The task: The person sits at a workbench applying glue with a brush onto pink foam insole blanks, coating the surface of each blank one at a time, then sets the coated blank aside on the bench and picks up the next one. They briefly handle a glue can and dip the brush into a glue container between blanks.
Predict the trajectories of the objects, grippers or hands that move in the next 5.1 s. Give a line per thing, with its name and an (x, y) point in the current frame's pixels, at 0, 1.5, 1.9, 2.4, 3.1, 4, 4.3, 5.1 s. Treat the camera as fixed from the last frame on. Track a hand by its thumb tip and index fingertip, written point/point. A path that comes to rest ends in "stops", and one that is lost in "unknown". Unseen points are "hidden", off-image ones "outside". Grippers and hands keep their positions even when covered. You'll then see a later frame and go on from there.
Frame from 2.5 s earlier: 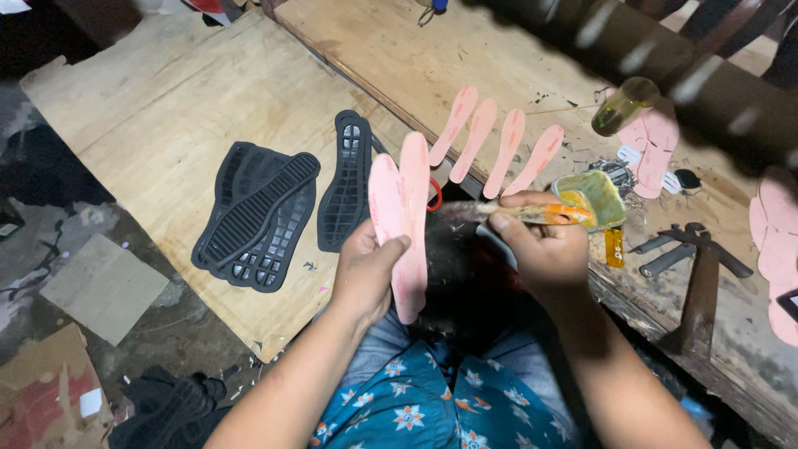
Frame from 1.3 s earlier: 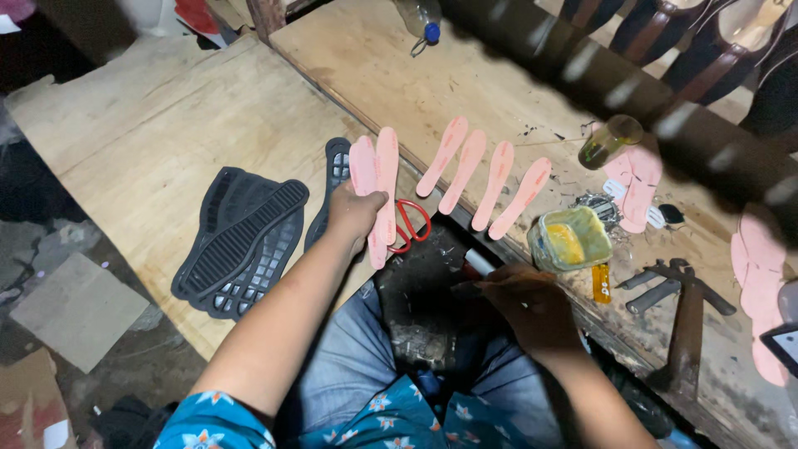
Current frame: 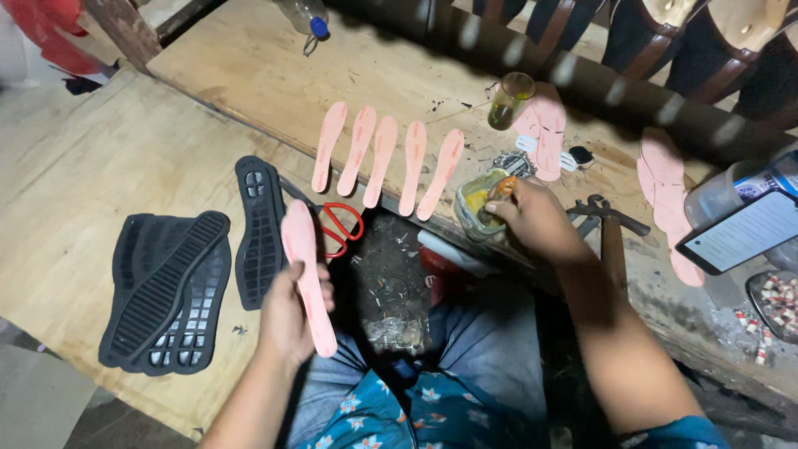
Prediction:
orange-handled glue brush: (497, 198) (388, 226) (406, 217) (375, 269) (339, 315) (374, 250) (385, 239) (354, 308)
pink foam insole blank: (308, 277) (329, 298) (332, 294) (332, 287) (279, 260) (333, 284) (342, 294) (302, 277)
left hand: (298, 264)/(321, 270) (320, 336)/(323, 281) (321, 331)/(318, 275) (323, 321)/(320, 262) (255, 282)/(253, 227) (310, 307)/(326, 265) (322, 315)/(336, 269) (270, 282)/(265, 253)
right hand: (490, 207)/(497, 198) (364, 244)/(365, 227) (377, 236)/(380, 214) (359, 287)/(354, 274) (360, 338)/(355, 325) (354, 260)/(352, 244) (370, 240)/(372, 226) (338, 335)/(340, 318)

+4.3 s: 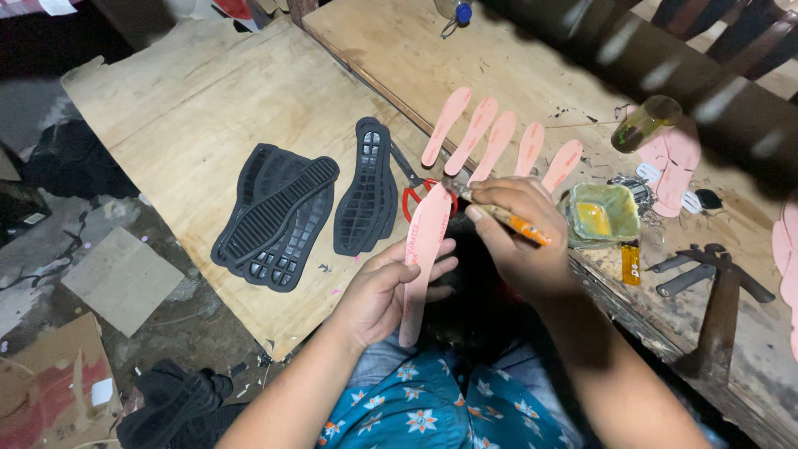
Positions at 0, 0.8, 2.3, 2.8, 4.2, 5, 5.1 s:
orange-handled glue brush: (499, 213) (432, 275) (452, 163) (616, 197) (487, 251) (539, 257) (577, 233)
pink foam insole blank: (421, 259) (384, 235) (426, 100) stops
stack of pink insole blanks: hidden hidden (364, 282) (374, 283) (438, 293) stops
left hand: (412, 267)/(431, 232) (367, 227)/(365, 202) (349, 256)/(370, 245) (372, 263)/(394, 239) (440, 300)/(465, 240) (434, 305)/(466, 243) (434, 300)/(461, 246)
right hand: (483, 211)/(490, 198) (412, 293)/(415, 280) (444, 147)/(433, 149) (604, 199)/(614, 191) (497, 288)/(500, 276) (532, 258)/(536, 249) (564, 235)/(568, 226)

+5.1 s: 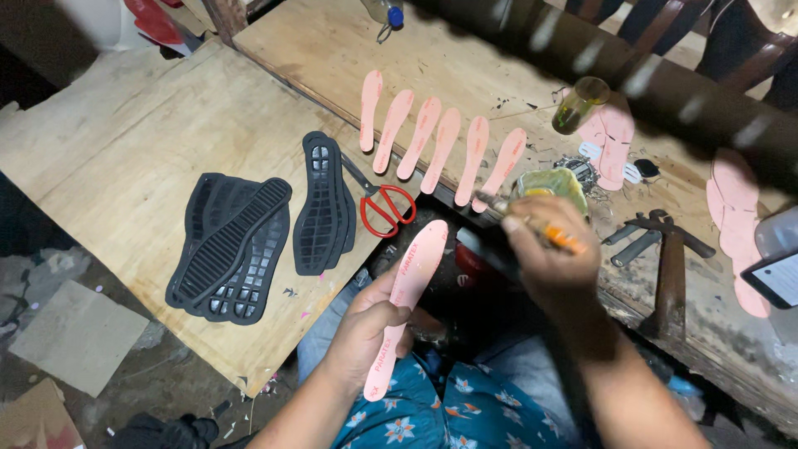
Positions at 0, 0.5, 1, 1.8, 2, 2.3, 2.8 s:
orange-handled glue brush: (530, 222) (565, 194) (583, 187) (486, 244) (469, 258) (455, 283) (457, 262)
stack of pink insole blanks: (403, 306) (380, 306) (391, 297) (423, 274) (417, 271) (399, 244) (376, 217)
left hand: (403, 311)/(423, 251) (372, 302)/(387, 264) (386, 294)/(399, 262) (425, 291)/(425, 250) (421, 285)/(418, 241) (393, 259)/(393, 226) (374, 238)/(370, 209)
right hand: (518, 226)/(521, 216) (555, 200)/(573, 194) (571, 189)/(575, 186) (475, 257)/(478, 243) (461, 274)/(466, 260) (448, 300)/(440, 281) (448, 275)/(444, 265)

